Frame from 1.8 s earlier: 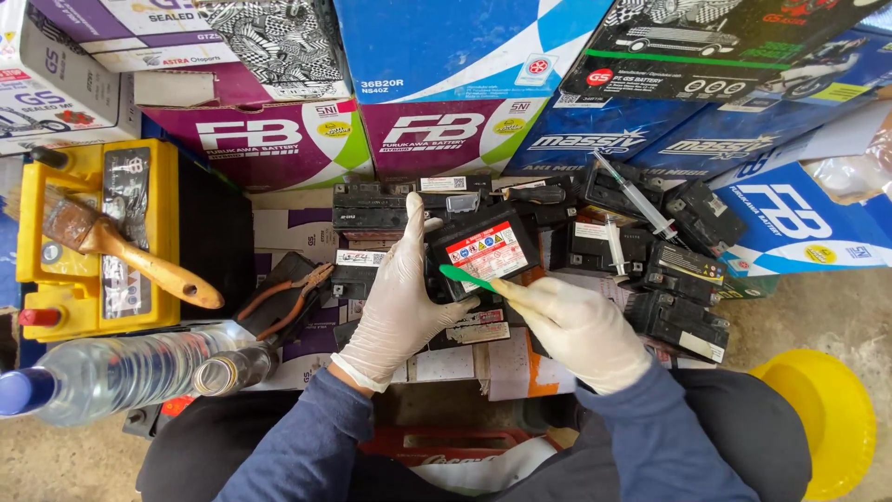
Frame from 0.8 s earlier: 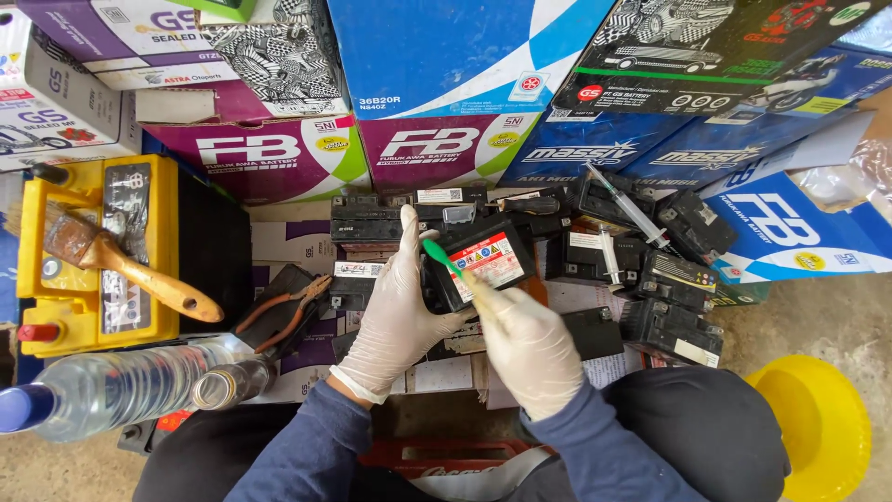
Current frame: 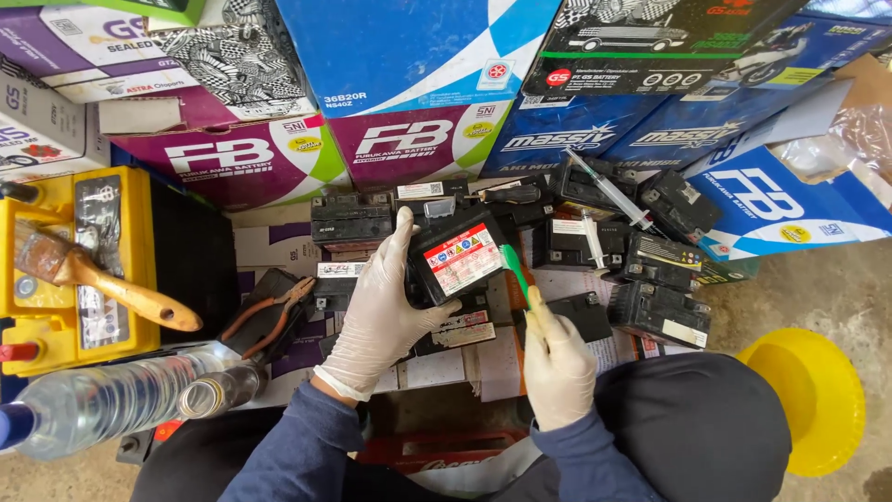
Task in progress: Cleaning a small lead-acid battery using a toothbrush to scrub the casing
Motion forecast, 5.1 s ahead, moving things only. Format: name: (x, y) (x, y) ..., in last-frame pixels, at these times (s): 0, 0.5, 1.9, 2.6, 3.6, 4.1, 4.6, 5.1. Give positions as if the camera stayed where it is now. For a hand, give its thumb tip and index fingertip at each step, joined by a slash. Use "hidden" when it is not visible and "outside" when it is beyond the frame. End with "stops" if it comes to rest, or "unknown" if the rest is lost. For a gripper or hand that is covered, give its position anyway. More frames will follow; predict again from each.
green toothbrush: (530, 297) (477, 320) (467, 323) (457, 324) (478, 320) (480, 326) (479, 328) (473, 323)
left hand: (453, 309)/(404, 211) (454, 305)/(410, 211) (454, 301)/(397, 208) (445, 312)/(405, 220) (448, 310)/(418, 230) stops
right hand: (530, 320)/(536, 294) (481, 346)/(483, 318) (479, 348)/(472, 320) (471, 343)/(461, 315) (501, 348)/(484, 314) (508, 354)/(485, 319) (506, 357)/(484, 324) (495, 352)/(477, 317)

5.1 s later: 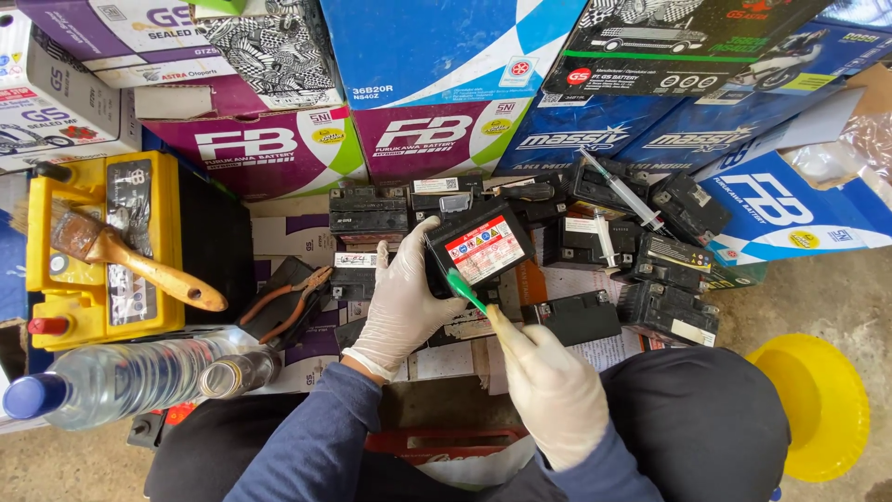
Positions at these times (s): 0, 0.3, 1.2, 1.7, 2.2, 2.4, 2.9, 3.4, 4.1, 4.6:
green toothbrush: (489, 314) (485, 295) (539, 300) (538, 313) (508, 288) (501, 264) (518, 235) (486, 250) (480, 281) (499, 304)
left hand: (467, 296)/(438, 224) (463, 299)/(438, 221) (465, 299)/(446, 195) (467, 294)/(443, 193) (471, 295)/(427, 183) (469, 288)/(426, 181) (472, 290)/(412, 177) stops
right hand: (510, 343)/(494, 308) (504, 324)/(490, 290) (556, 326)/(544, 290) (554, 346)/(548, 306) (529, 324)/(517, 281) (522, 291)/(504, 256) (533, 259)/(524, 224) (505, 280)/(489, 239) (498, 312)/(487, 274) (530, 332)/(509, 298)

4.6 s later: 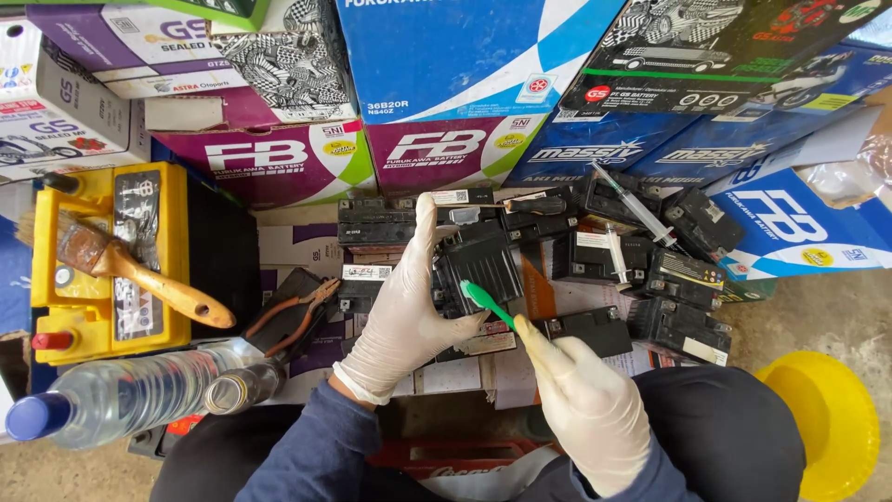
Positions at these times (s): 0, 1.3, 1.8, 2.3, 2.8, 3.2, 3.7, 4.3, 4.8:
green toothbrush: (511, 323) (495, 290) (514, 346) (512, 348) (512, 343) (513, 340) (510, 317) (529, 346) (529, 323)
left hand: (475, 312)/(425, 199) (475, 309)/(427, 205) (479, 311)/(428, 202) (488, 313)/(428, 205) (483, 313)/(430, 206) (477, 311)/(434, 203) (470, 329)/(439, 216) (466, 317)/(459, 219) (467, 318)/(459, 221)
right hand: (543, 353)/(522, 319) (510, 322)/(500, 285) (535, 381)/(525, 345) (535, 381)/(523, 347) (541, 369)/(525, 339) (545, 366)/(522, 332) (545, 346)/(516, 311) (542, 380)/(544, 350) (535, 353)/(541, 323)

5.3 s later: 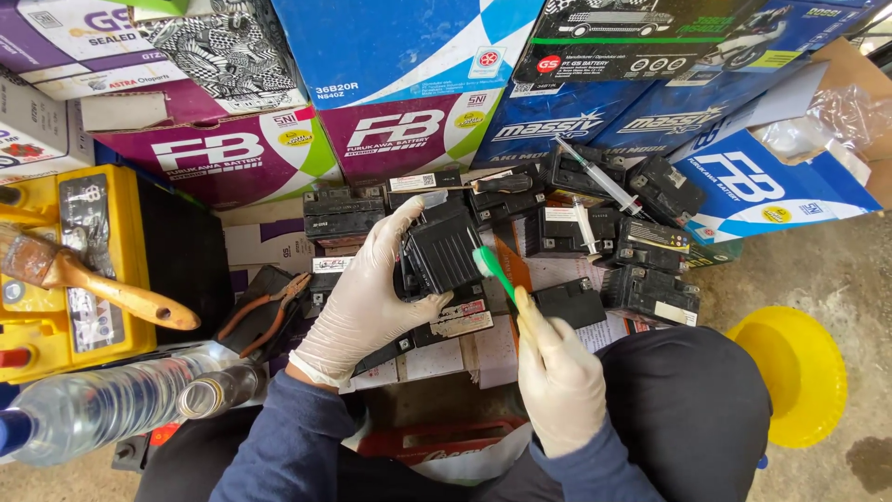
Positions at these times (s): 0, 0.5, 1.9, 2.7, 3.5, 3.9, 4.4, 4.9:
green toothbrush: (513, 297) (510, 299) (462, 250) (495, 226) (493, 228) (500, 226) (492, 234) (493, 234)
left hand: (437, 298)/(421, 201) (439, 299)/(424, 203) (431, 299)/(391, 183) stops
right hand: (524, 328)/(526, 293) (521, 333)/(523, 297) (480, 280)/(469, 241) (515, 239)/(490, 216) (507, 236)/(493, 216) (512, 232)/(508, 227) (494, 248)/(509, 244) (494, 222)/(508, 255)

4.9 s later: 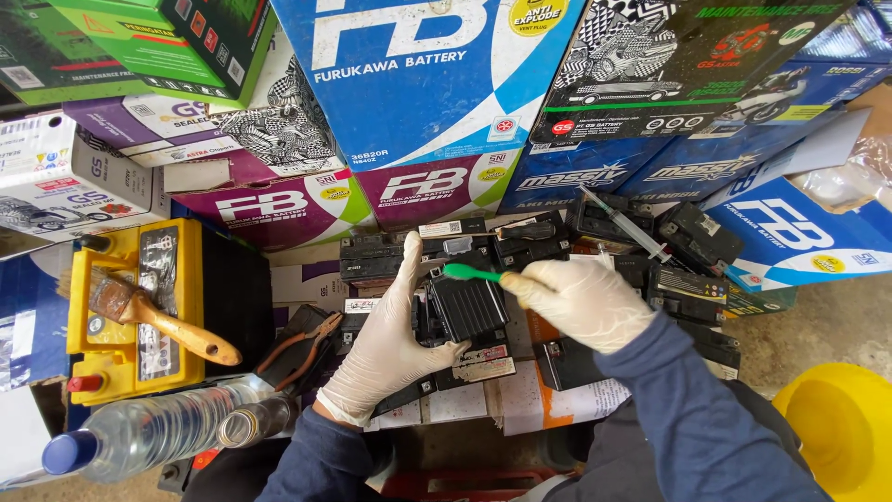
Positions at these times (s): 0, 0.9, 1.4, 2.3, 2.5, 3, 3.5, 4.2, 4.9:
green toothbrush: (507, 280) (494, 288) (499, 297) (543, 298) (542, 297) (540, 293) (490, 291) (489, 296) (499, 295)
right hand: (508, 269)/(523, 301) (494, 277)/(514, 320) (498, 287)/(521, 331) (551, 295)/(554, 327) (550, 291)/(551, 319) (547, 291)/(548, 319) (493, 291)/(507, 315) (492, 293)/(517, 328) (512, 311)/(504, 271)

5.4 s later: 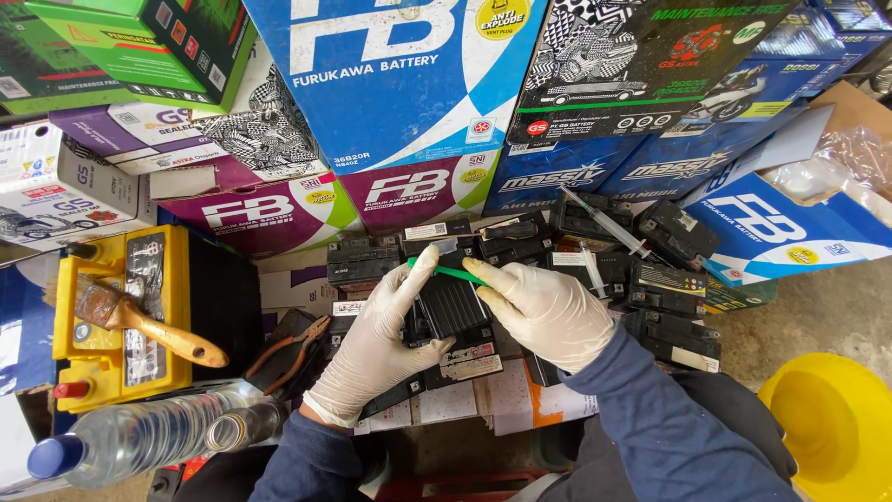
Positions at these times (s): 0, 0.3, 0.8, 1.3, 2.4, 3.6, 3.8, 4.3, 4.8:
right hand: (486, 293)/(468, 267) (503, 302)/(510, 267) (537, 252)/(569, 283) (527, 253)/(529, 218) (542, 191)/(570, 134) (497, 213)/(522, 160) (489, 218)/(520, 160) (488, 220)/(519, 161) (504, 269)/(507, 239)

